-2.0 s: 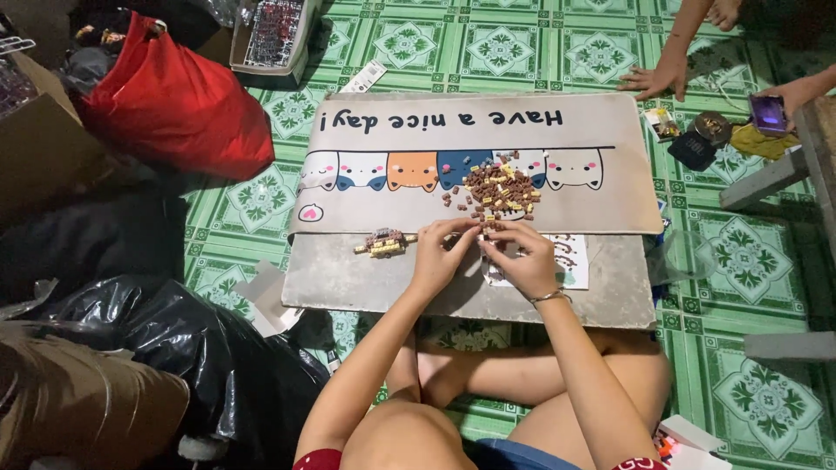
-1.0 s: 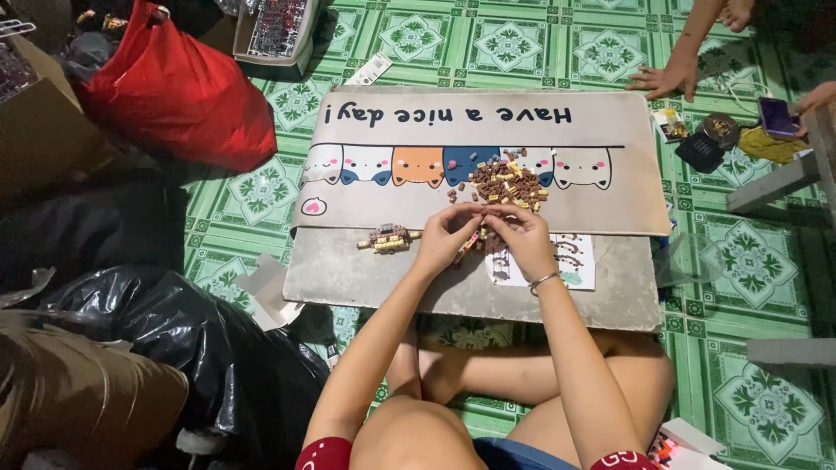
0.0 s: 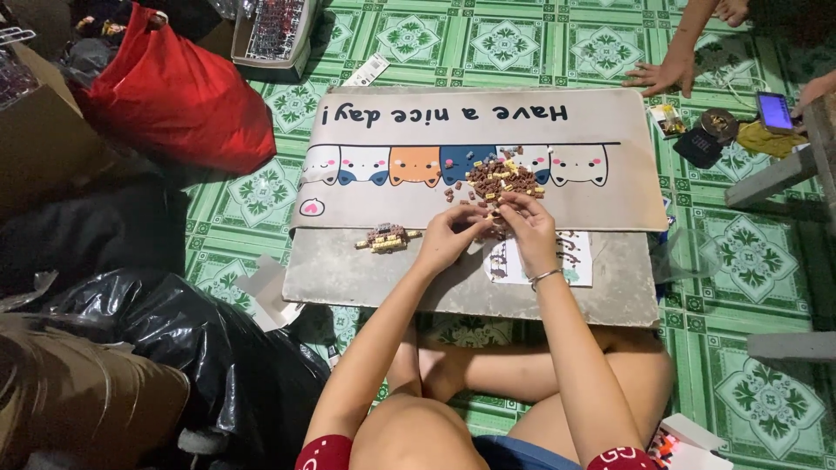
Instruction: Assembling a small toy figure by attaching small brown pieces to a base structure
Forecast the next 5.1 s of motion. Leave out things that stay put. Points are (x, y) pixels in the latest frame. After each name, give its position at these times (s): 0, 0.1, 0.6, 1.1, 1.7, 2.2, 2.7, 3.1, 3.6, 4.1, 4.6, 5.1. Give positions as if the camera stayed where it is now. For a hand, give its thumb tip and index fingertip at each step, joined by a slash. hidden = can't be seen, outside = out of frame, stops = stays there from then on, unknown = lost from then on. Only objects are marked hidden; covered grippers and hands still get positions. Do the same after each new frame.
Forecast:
partly built brown, yellow and pink brick figure: (495, 225) (498, 225) (465, 237) stops
left hand: (493, 224)/(490, 211) (490, 223)/(489, 215) (480, 218)/(480, 209) (482, 220)/(480, 212) (480, 217)/(481, 210) (479, 215)/(479, 207) (474, 214)/(475, 206) (472, 216)/(474, 207) (469, 214)/(473, 206) (474, 215)/(471, 204) stops
right hand: (498, 207)/(502, 193) (507, 201)/(508, 192) (487, 216)/(492, 200) (487, 217)/(492, 203) (482, 215)/(487, 201) (482, 214)/(489, 199) (483, 215)/(479, 208) (485, 215)/(481, 211) (484, 215)/(482, 211) (485, 210)/(482, 198) (486, 213)/(477, 209) (483, 218)/(479, 212)

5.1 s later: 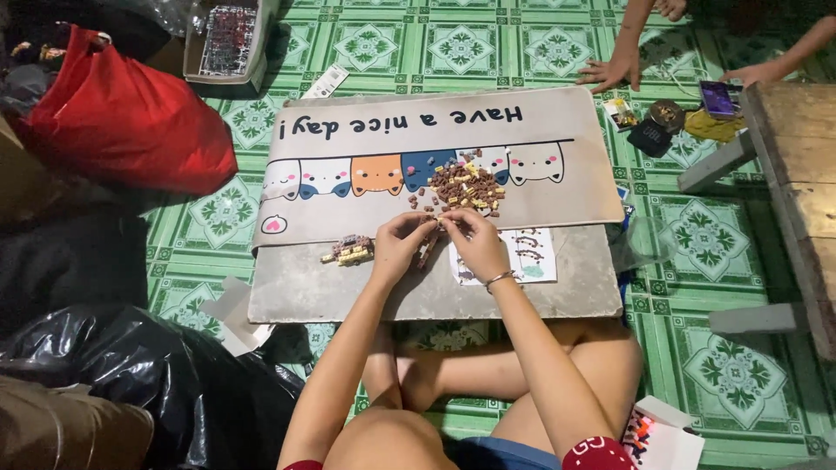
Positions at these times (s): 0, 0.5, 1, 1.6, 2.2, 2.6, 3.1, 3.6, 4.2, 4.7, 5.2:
right hand: (445, 223)/(441, 217) (445, 220)/(442, 218) (444, 219)/(442, 217) (444, 224)/(442, 219) (448, 219)/(446, 214) (449, 218)/(454, 194) (446, 222)/(439, 216) (453, 217)/(450, 206) (443, 223)/(440, 214) stops

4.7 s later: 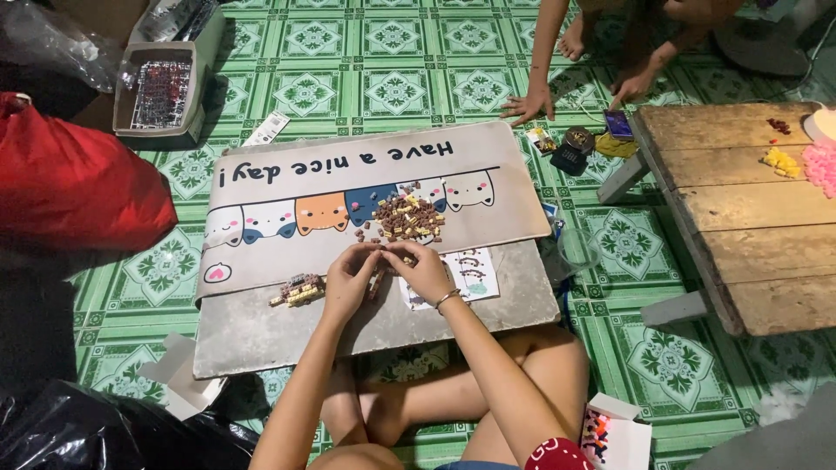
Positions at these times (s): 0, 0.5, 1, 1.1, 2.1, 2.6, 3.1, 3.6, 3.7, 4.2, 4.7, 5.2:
right hand: (386, 256)/(385, 249) (386, 256)/(384, 251) (388, 255)/(384, 249) (387, 254)/(384, 249) (389, 252)/(386, 246) (395, 247)/(391, 230) (388, 256)/(386, 253) (389, 260)/(387, 255) (386, 261)/(386, 253) (383, 262)/(380, 248) (381, 261)/(381, 248) (382, 258)/(384, 257)

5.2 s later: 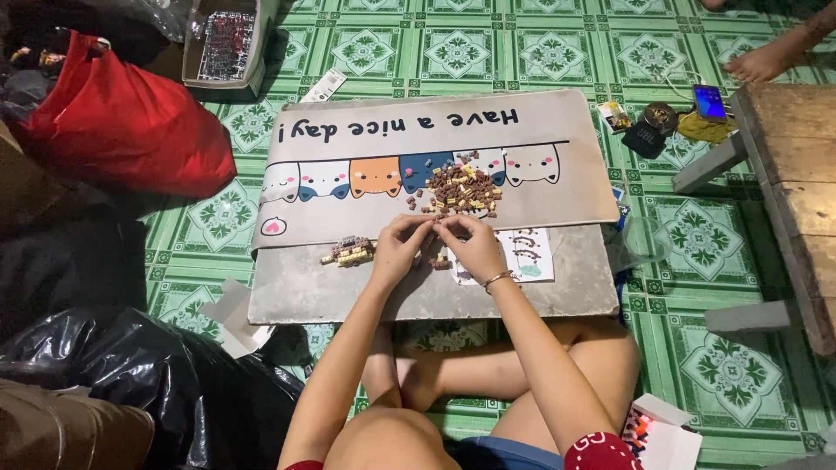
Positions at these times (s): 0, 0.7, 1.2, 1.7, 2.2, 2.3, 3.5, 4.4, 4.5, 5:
right hand: (435, 227)/(437, 226) (454, 218)/(458, 190) (442, 225)/(438, 217) (452, 221)/(457, 187) (439, 227)/(433, 218) stops

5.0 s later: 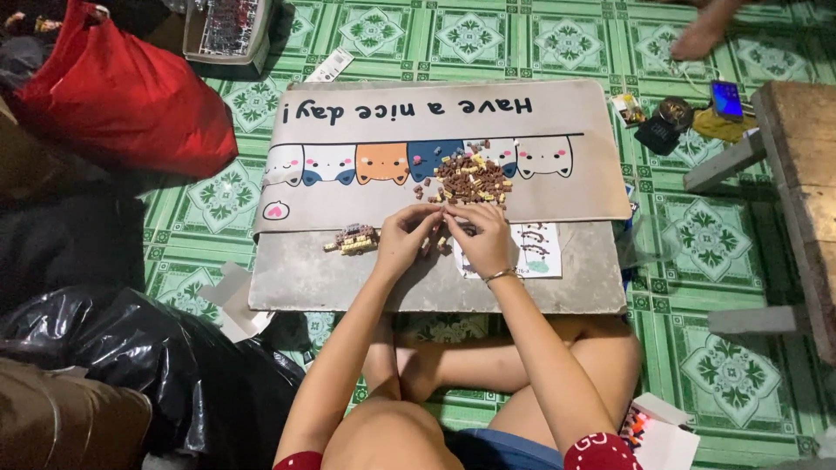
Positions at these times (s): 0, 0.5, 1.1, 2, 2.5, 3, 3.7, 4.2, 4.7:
right hand: (447, 217)/(445, 209) (447, 218)/(445, 208) (443, 226)/(442, 211) (458, 212)/(462, 183) (442, 221)/(439, 210) (453, 216)/(449, 202) (448, 217)/(443, 210) stops

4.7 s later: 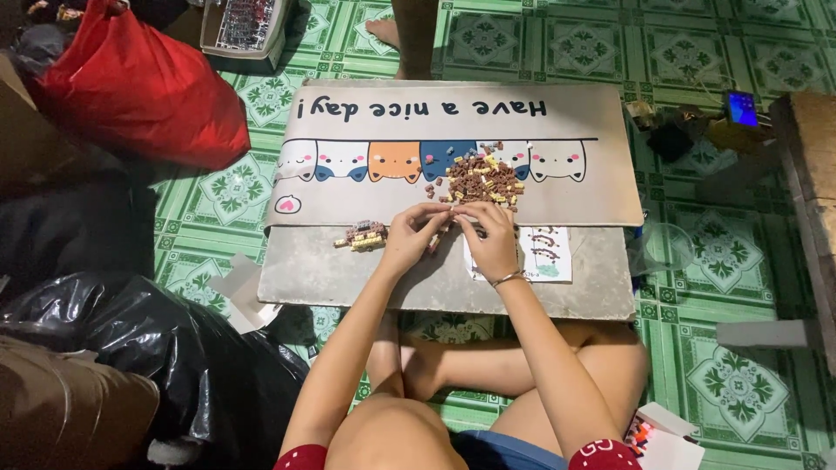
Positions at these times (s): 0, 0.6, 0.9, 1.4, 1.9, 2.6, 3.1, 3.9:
partly built brown, yellow and pink brick figure: (438, 236) (437, 236) (438, 233) (437, 236) (438, 234) (442, 272) stops
right hand: (457, 217)/(455, 212) (457, 219)/(453, 212) (467, 212)/(468, 186) (454, 221)/(453, 210) (468, 215)/(470, 183) (455, 218)/(456, 213) (467, 209)/(467, 188) (462, 213)/(463, 204)

